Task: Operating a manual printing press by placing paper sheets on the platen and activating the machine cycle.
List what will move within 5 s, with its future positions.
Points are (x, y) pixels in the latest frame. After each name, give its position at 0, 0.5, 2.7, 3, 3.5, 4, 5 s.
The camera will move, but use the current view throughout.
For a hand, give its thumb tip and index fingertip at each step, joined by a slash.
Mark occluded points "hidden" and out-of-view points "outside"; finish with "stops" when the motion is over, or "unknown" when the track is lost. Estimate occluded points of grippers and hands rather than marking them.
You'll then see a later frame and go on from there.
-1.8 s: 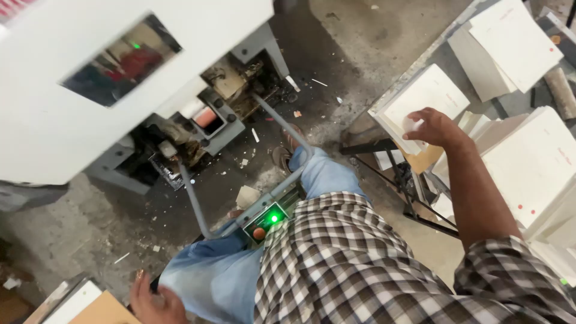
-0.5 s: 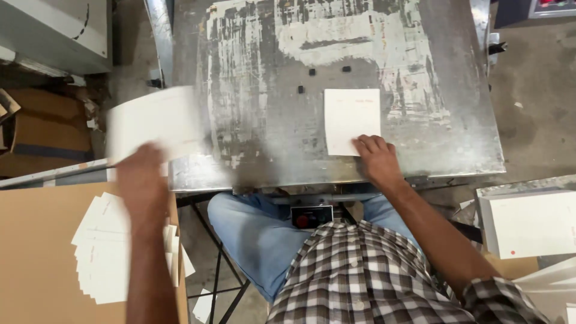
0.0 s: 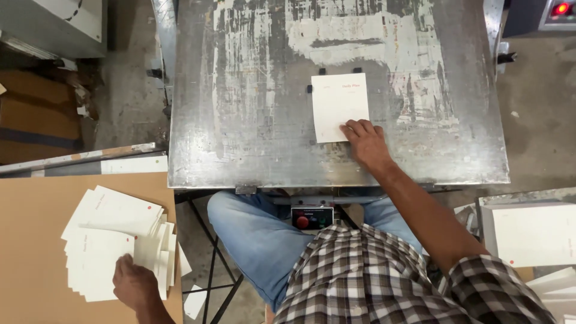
white printed paper sheet: (104, 265) (123, 261) (123, 261) (123, 261) (123, 261) (123, 261) hidden
white printed paper sheet: (340, 107) (340, 111) hidden hidden (359, 117) (313, 120) (112, 271)
white printed paper sheet: (537, 236) (537, 236) (557, 232) (553, 234) outside (404, 121) (347, 115)
left hand: (131, 267)/(129, 259) (173, 259)/(159, 251) (210, 227)/(202, 219) (287, 180)/(292, 166) (343, 154)/(345, 134) (285, 128)/(293, 118) (152, 267)/(128, 261)
right hand: (356, 143)/(344, 127) (343, 149)/(342, 126) (499, 246)/(512, 233) (503, 251)/(511, 239) outside (411, 155)/(406, 139) (360, 149)/(350, 134)

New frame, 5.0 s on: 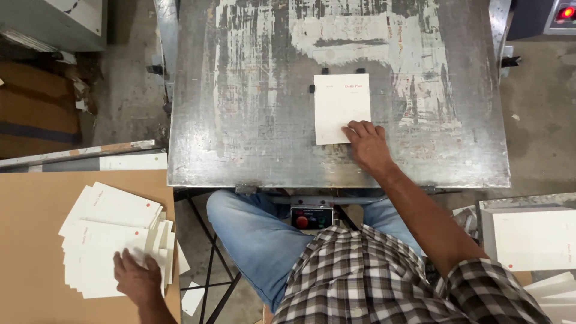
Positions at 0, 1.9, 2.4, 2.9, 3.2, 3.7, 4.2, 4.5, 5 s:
white printed paper sheet: (110, 261) hidden hidden hidden hidden (127, 261) (127, 261) hidden hidden
white printed paper sheet: (343, 108) hidden hidden (353, 90) (345, 110) (347, 114) (67, 238) (107, 266) (113, 272)
white printed paper sheet: (536, 240) (554, 224) (554, 229) (555, 229) (565, 230) (531, 144) (356, 116) (348, 111) (348, 115)
right hand: (356, 144)/(346, 129) (487, 235)/(509, 226) (485, 240)/(506, 230) (493, 242)/(503, 230) (506, 249)/(515, 234) (517, 191)/(512, 182) (365, 153)/(354, 135) (359, 148)/(349, 130) (341, 153)/(349, 126)

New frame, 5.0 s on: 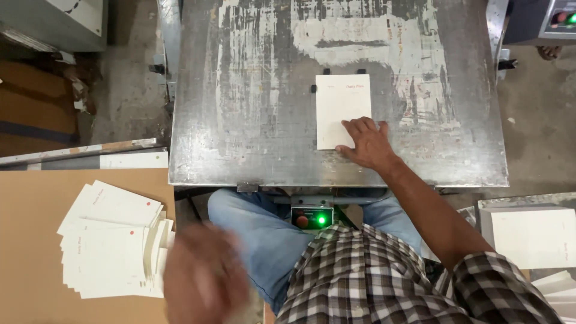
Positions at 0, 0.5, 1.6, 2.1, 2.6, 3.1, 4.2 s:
white printed paper sheet: (344, 111) (345, 70) hidden hidden (333, 102) (299, 122) (108, 250)
white printed paper sheet: (536, 238) (536, 238) (540, 211) (537, 216) outside (381, 115) (330, 102)
left hand: (232, 246)/(225, 238) (301, 290)/(294, 301) (276, 202)/(278, 195) (301, 183)/(306, 173) (333, 144)/(330, 120) (281, 136)/(285, 126) (162, 250)/(155, 245)
right hand: (339, 150)/(346, 123) (340, 78)/(353, 56) (481, 225)/(502, 216) (492, 240)/(498, 229) (563, 235)/(561, 230) (398, 146)/(389, 129) (346, 137)/(337, 123)

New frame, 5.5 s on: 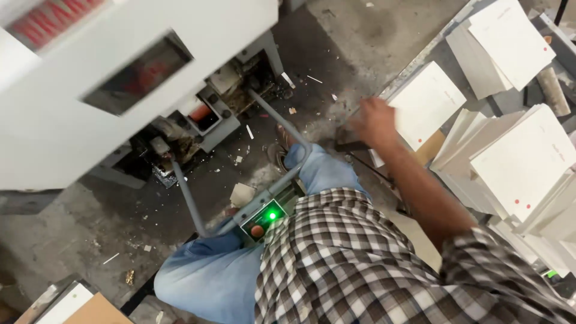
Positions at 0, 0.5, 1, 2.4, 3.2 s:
white printed paper sheet: (427, 104) (421, 97) (420, 102) (212, 128) (188, 127)
right hand: (351, 122)/(358, 101) (400, 133)/(409, 113) (401, 135)/(407, 116) (255, 148)/(233, 138) (235, 142)/(213, 135)

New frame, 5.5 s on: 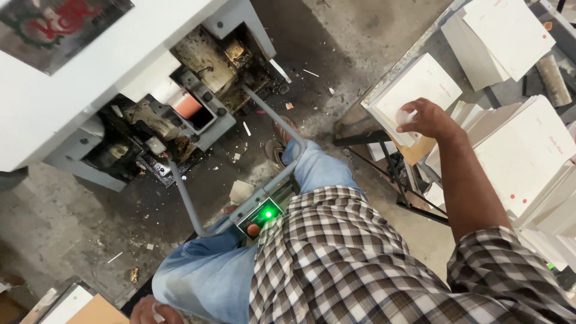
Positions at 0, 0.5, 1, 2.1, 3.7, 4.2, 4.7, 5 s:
white printed paper sheet: hidden (83, 65) (179, 130) outside hidden hidden hidden outside
white printed paper sheet: (419, 95) (428, 94) (405, 43) (185, 127) hidden hidden hidden hidden
white printed paper sheet: hidden hidden (419, 111) (419, 111) (419, 111) (426, 97) (426, 99) (443, 98)
right hand: (399, 131)/(404, 111) (428, 116)/(423, 111) (420, 74)/(424, 64) (230, 146)/(207, 139) (282, 126)/(281, 112) (400, 132)/(413, 109) (406, 133)/(410, 112) (425, 130)/(425, 117)

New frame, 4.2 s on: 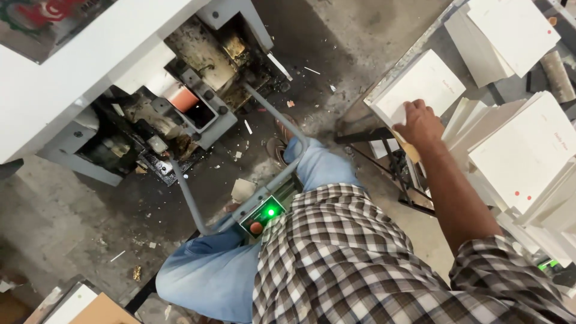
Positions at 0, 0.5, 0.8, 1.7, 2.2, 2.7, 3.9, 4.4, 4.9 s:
white printed paper sheet: hidden hidden hidden (191, 127) outside outside outside hidden hidden
white printed paper sheet: (419, 92) (420, 94) (437, 93) (298, 38) (187, 126) (181, 128) hidden hidden hidden
right hand: (394, 128)/(407, 104) (400, 129)/(404, 108) (419, 126)/(419, 113) (337, 74)/(335, 61) (232, 146)/(209, 138) (228, 147)/(205, 140) unknown

